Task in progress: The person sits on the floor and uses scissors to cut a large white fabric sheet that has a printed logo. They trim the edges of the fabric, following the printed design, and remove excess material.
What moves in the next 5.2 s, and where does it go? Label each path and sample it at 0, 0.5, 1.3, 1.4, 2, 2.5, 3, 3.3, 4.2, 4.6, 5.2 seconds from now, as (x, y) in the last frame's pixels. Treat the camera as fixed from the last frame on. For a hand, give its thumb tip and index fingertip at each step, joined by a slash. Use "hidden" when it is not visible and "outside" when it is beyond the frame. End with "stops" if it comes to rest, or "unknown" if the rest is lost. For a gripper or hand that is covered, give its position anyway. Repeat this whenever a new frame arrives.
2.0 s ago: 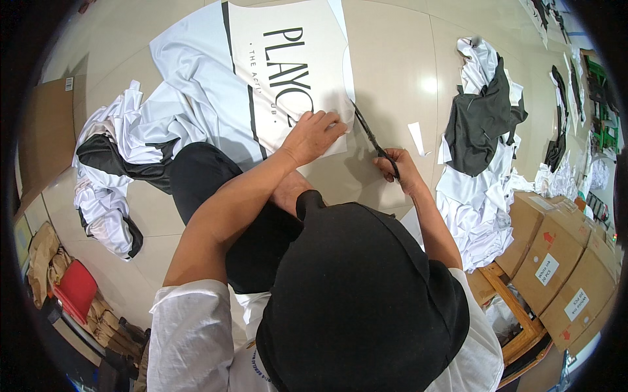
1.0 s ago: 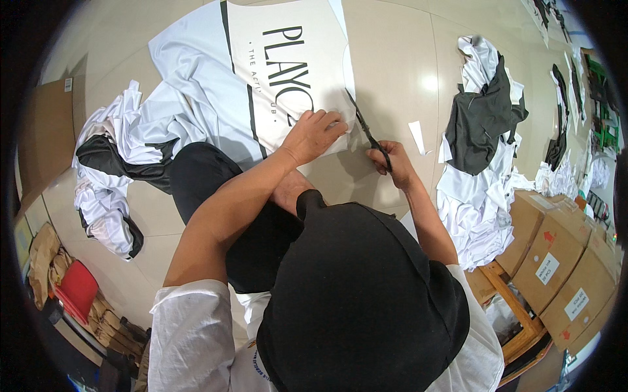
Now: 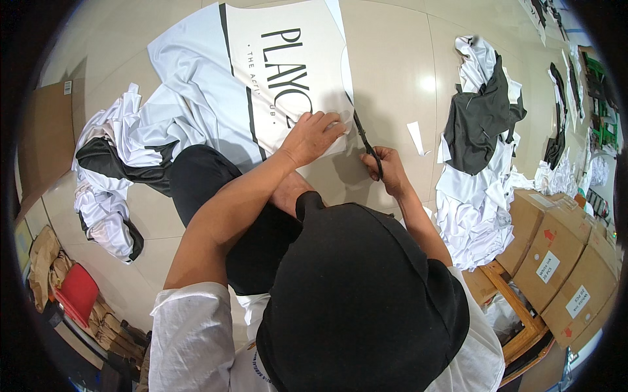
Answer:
black scissors: (364, 138) (361, 132) (361, 135) (362, 135) (359, 136) (360, 132) (358, 135) (357, 136) (355, 132) (357, 128) (357, 126)
right hand: (361, 155)/(368, 163) (356, 147)/(363, 155) (356, 148)/(362, 157) (356, 148)/(362, 156) (353, 150)/(360, 159) (354, 144)/(359, 152) (350, 144)/(356, 153) (348, 144)/(353, 153) (344, 136)/(347, 143) (346, 133)/(350, 141) (346, 127)/(350, 137)

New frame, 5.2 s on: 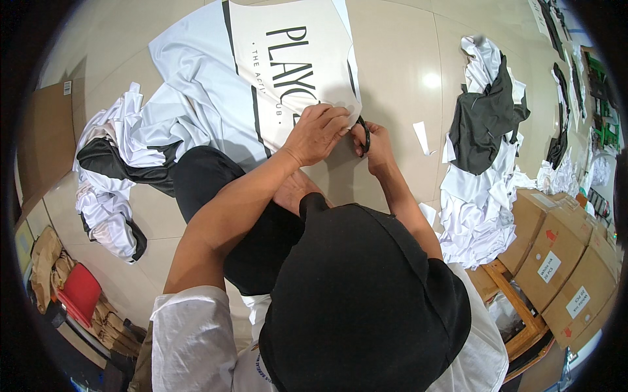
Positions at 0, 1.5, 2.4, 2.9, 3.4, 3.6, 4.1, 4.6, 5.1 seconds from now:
black scissors: (363, 125) (359, 121) (352, 124) (354, 118) (350, 119) (349, 119) (350, 115) (343, 117) (341, 112)
left hand: (343, 131)/(349, 120) (342, 125)/(345, 116) (339, 123)/(344, 113) (339, 121)/(342, 113) (339, 120)/(339, 112) (339, 119)/(339, 110) (338, 117)/(338, 109) (336, 115)/(337, 107) (333, 111)/(334, 103)
right hand: (352, 127)/(356, 137) (347, 113)/(350, 129) (341, 121)/(343, 131) (343, 110)/(343, 123) (339, 111)/(339, 123) (339, 112)/(338, 123) (339, 107)/(340, 118) (335, 105)/(332, 117) (333, 102)/(327, 111)

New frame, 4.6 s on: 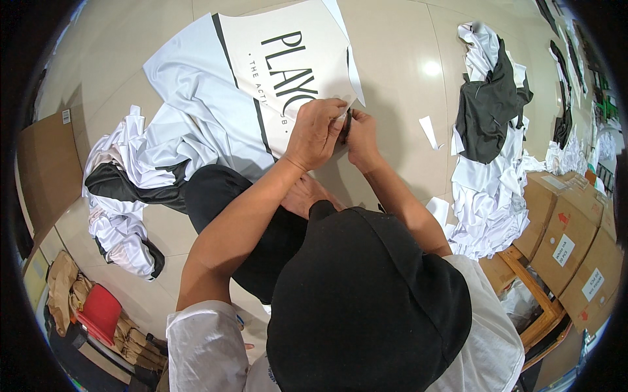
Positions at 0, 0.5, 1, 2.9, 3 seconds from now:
black scissors: (348, 120) (346, 115) (344, 110) (370, 102) (377, 110)
narrow white fabric strip: (356, 83) (356, 83) (356, 83) (368, 88) (376, 91)
right hand: (339, 108)/(337, 120) (336, 105)/(331, 115) (334, 100)/(330, 110) (354, 115)/(354, 128) (364, 123)/(363, 135)

